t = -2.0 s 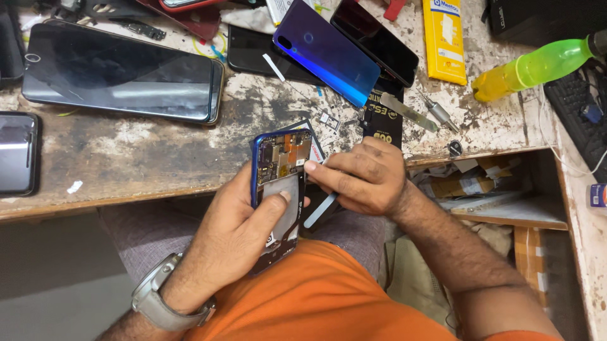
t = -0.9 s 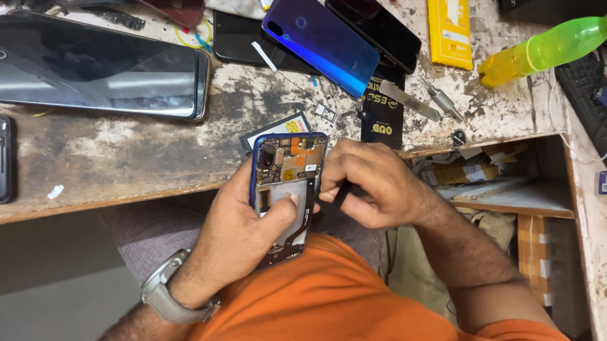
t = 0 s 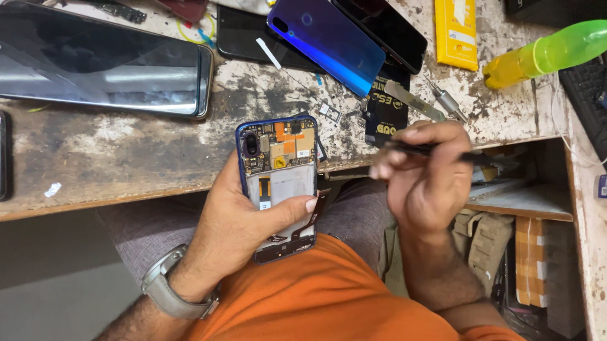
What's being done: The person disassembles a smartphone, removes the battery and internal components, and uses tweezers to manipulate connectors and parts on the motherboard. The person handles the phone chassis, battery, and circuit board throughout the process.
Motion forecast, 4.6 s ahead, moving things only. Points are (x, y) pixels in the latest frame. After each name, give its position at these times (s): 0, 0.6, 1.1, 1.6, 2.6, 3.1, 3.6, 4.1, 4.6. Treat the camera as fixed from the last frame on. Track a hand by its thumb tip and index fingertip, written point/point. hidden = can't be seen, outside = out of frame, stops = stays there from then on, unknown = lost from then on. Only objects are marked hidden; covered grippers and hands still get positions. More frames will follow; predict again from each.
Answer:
opened blue smartphone chassis: (278, 185) (275, 182) (275, 175) (273, 157) (269, 145) (267, 151) (263, 152) (267, 154) (265, 156)
black tweezers: (427, 151) (389, 183) (386, 181) (368, 148) (378, 169) (357, 185) (327, 167) (326, 173) (322, 171)
left hand: (306, 206)/(289, 149) (303, 194)/(286, 144) (304, 187)/(288, 140) (301, 163)/(279, 112) (301, 164)/(284, 106) (289, 156)/(279, 110) (284, 155)/(274, 108) (285, 158)/(279, 117) (282, 158)/(278, 115)
right hand: (455, 149)/(414, 149) (363, 184)/(363, 173) (390, 175)/(372, 163) (367, 135)/(355, 117) (352, 163)/(367, 146) (330, 167)/(339, 159) (311, 174)/(322, 171) (308, 178)/(321, 176) (306, 176)/(317, 175)

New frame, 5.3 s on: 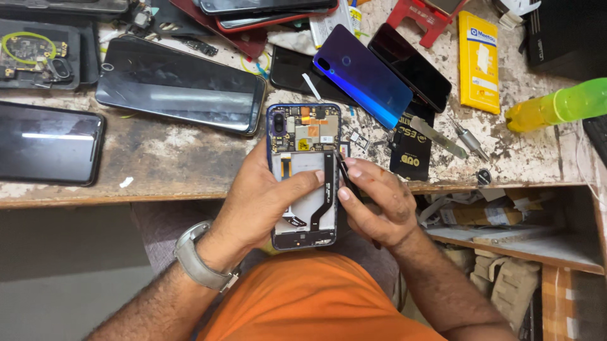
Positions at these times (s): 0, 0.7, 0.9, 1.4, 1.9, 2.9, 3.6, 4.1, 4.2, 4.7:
opened blue smartphone chassis: (304, 175) (302, 173) (303, 171) (301, 168) (301, 167) (307, 174) (315, 180) (320, 187) stops
black tweezers: (353, 189) (386, 200) (382, 201) (343, 185) (347, 184) (454, 164) (433, 145) (426, 104) (427, 101) (422, 96)
left hand: (318, 177)/(317, 137) (317, 173)/(312, 131) (319, 174)/(313, 132) (318, 170)/(313, 131) (315, 166)/(311, 135) (321, 168)/(322, 141) (328, 177)/(329, 148) (332, 184)/(335, 155) (332, 185)/(335, 156) (331, 189)/(335, 160)
right hand: (348, 188)/(343, 188) (363, 190)/(380, 179) (357, 185)/(371, 179) (338, 191)/(338, 192) (340, 183)/(342, 187) (417, 164)/(429, 156) (404, 141)/(415, 131) (404, 114)/(406, 106) stops

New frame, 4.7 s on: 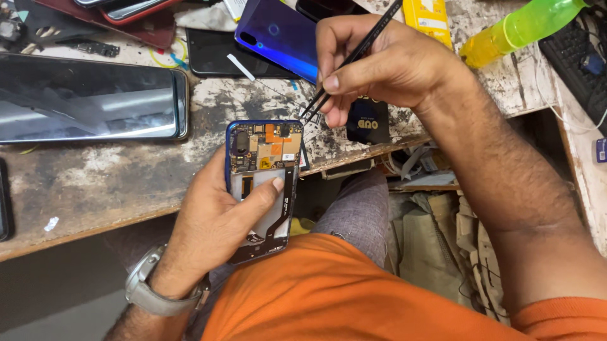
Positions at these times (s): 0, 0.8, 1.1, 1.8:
opened blue smartphone chassis: (262, 187) (246, 186) (240, 186) (240, 173)
black tweezers: (352, 59) (401, 105) (378, 125) (320, 177)
left hand: (276, 184)/(275, 150) (259, 179)/(264, 144) (254, 178)/(259, 141) (251, 164)/(239, 134)
right hand: (334, 82)/(333, 73) (374, 110)/(378, 96) (355, 129)/(351, 114) (293, 158)/(296, 139)

